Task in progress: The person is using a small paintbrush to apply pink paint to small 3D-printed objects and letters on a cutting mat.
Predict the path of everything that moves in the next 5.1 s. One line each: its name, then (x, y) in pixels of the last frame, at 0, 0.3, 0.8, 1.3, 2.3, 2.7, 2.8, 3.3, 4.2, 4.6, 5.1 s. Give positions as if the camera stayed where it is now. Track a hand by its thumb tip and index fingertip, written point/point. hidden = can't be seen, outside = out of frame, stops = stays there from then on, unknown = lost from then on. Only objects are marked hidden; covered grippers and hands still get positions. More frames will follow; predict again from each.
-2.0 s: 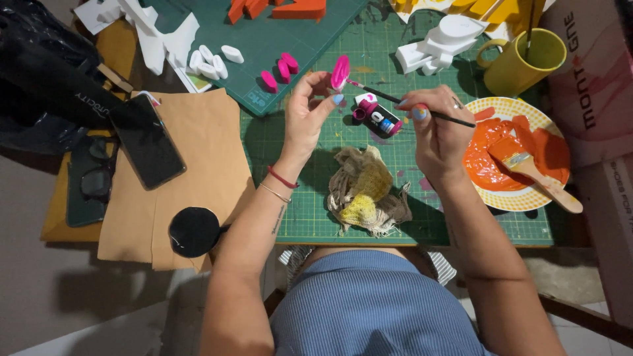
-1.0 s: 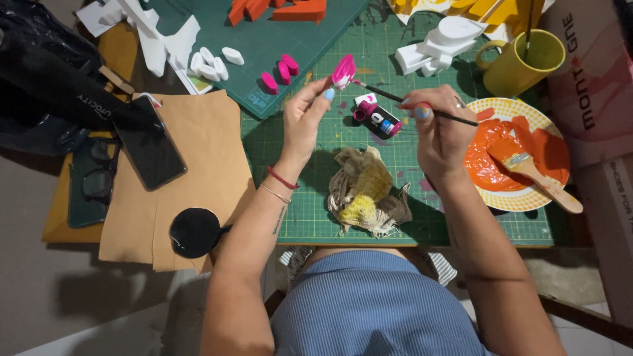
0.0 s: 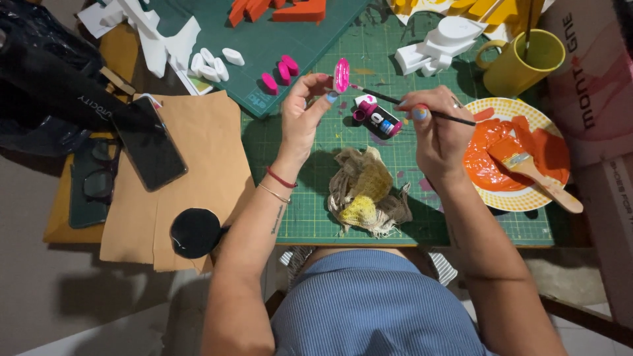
small white letter partly painted pink: (341, 76) (341, 77) (338, 77) (340, 79) (344, 87) stops
thin black paintbrush: (412, 105) (411, 104) (412, 105) (412, 105) (440, 101) (419, 102) (423, 106) (417, 108) (430, 107) (431, 105) (420, 101)
left hand: (336, 93)/(329, 77) (338, 94)/(329, 77) (335, 95)/(328, 64) (339, 99)/(332, 65) (340, 104)/(330, 76) (339, 103)/(329, 73) stops
right hand: (420, 110)/(400, 107) (417, 110)/(399, 106) (420, 108)/(404, 109) (421, 107)/(404, 109) (457, 101)/(439, 104) (431, 103)/(413, 104) (433, 103)/(415, 108) (429, 104)/(409, 111) (437, 104)/(416, 109) (439, 103)/(420, 107) (435, 103)/(414, 105)

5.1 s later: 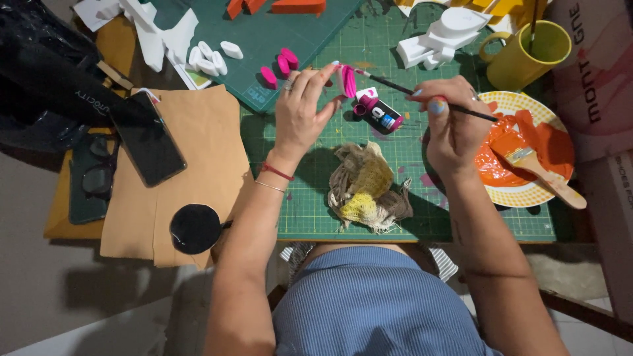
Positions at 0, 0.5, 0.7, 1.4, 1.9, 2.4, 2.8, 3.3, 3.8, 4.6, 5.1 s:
small white letter partly painted pink: (347, 81) (346, 80) (347, 81) (347, 80) (345, 78) (333, 70) (340, 79) (345, 85) stops
thin black paintbrush: (423, 95) (425, 103) (424, 96) (434, 104) (428, 96) (436, 99) (438, 90) (436, 95) (443, 90) (438, 92) (450, 86)
left hand: (336, 93)/(333, 64) (339, 93)/(333, 63) (339, 93)/(332, 64) (340, 93)/(332, 63) (335, 94)/(331, 62) (332, 88)/(323, 57) (339, 99)/(339, 68) (347, 107)/(344, 72) (344, 105)/(345, 72) (342, 106)/(344, 77) (334, 105)/(340, 75)
right hand: (439, 97)/(418, 99) (436, 98)/(416, 107) (437, 99)/(415, 103) (444, 99)/(422, 108) (443, 99)/(420, 101) (455, 98)/(435, 102) (478, 87)/(455, 88) (474, 89)/(449, 97) (473, 82)/(448, 90) (475, 81)/(448, 89) (481, 76)/(456, 84)

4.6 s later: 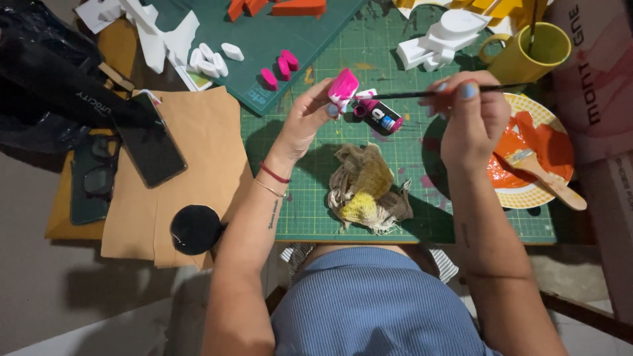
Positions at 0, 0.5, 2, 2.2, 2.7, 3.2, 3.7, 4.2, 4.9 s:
thin black paintbrush: (437, 93) (448, 87) (435, 104) (447, 100) (447, 98) (442, 98) (437, 90) (431, 79) (433, 91)
left hand: (341, 107)/(343, 78) (334, 106)/(340, 76) (336, 101)/(340, 79) (335, 101)/(340, 80) (338, 100)/(342, 80) (339, 100)/(344, 81) (339, 98)/(343, 81) (337, 91)/(337, 76) (342, 94)/(342, 80)
right hand: (474, 82)/(447, 90) (480, 77)/(455, 85) (457, 98)/(433, 105) (464, 95)/(438, 103) (467, 95)/(439, 102) (462, 93)/(436, 101) (460, 88)/(435, 86) (449, 82)/(427, 76) (446, 88)/(426, 90)

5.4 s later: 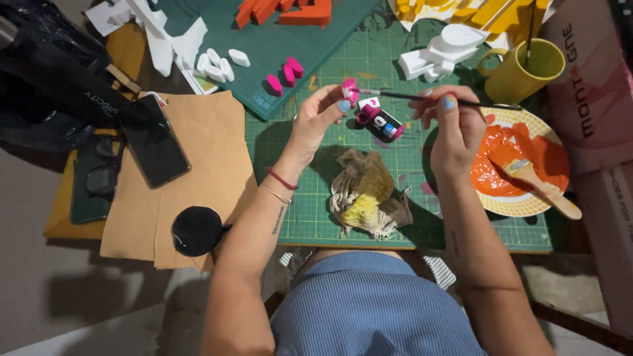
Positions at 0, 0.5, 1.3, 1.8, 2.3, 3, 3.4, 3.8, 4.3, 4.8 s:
thin black paintbrush: (435, 99) (432, 103) (433, 103) (432, 103) (431, 105) (423, 112) (425, 114) (421, 112) (435, 108) (453, 108)
left hand: (347, 106)/(348, 90) (348, 104)/(349, 92) (354, 105)/(351, 85) (354, 103)/(351, 87) (354, 101)/(350, 88) (347, 102)/(348, 93) (345, 100)/(348, 93) (345, 102)/(348, 93) (351, 103)/(349, 90) (345, 104)/(331, 82)
right hand: (447, 96)/(428, 99) (442, 99)/(426, 101) (441, 99)/(424, 101) (439, 100)/(423, 102) (437, 100)/(420, 101) (429, 109)/(410, 110) (426, 112)/(408, 113) (425, 111)/(406, 111) (441, 105)/(419, 106) (459, 106)/(440, 102)

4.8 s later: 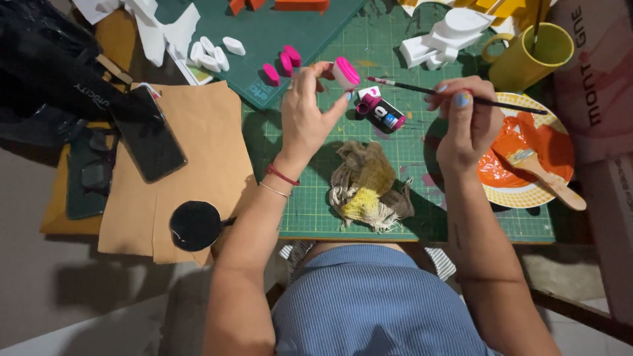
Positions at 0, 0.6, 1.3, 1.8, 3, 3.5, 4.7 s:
thin black paintbrush: (457, 96) (440, 97) (418, 89) (394, 96) (396, 114) (412, 105) (419, 116)
right hand: (464, 93)/(443, 90) (445, 94)/(425, 91) (438, 82)/(422, 87) (390, 95)/(387, 94) (397, 115)/(389, 108) (411, 106)/(399, 101) (420, 116)/(406, 113)

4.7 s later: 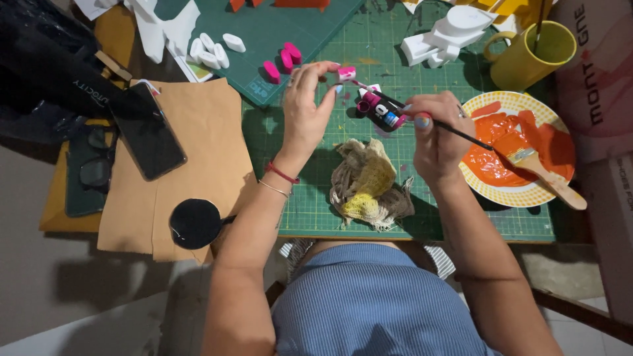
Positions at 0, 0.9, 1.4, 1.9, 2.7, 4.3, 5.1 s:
thin black paintbrush: (421, 115) (426, 109) (440, 94) (423, 102) (443, 92) hidden (398, 84)
left hand: (334, 87)/(334, 68) (332, 89)/(336, 73) (334, 87)/(336, 74) (341, 90)/(342, 74) (346, 95)/(341, 73) (344, 93)/(342, 72) (343, 99)/(341, 80)
right hand: (422, 114)/(408, 112) (425, 105)/(406, 106) (442, 92)/(425, 90) (427, 99)/(409, 99) (441, 89)/(423, 89) (593, 47)/(592, 63) (392, 86)/(390, 85)

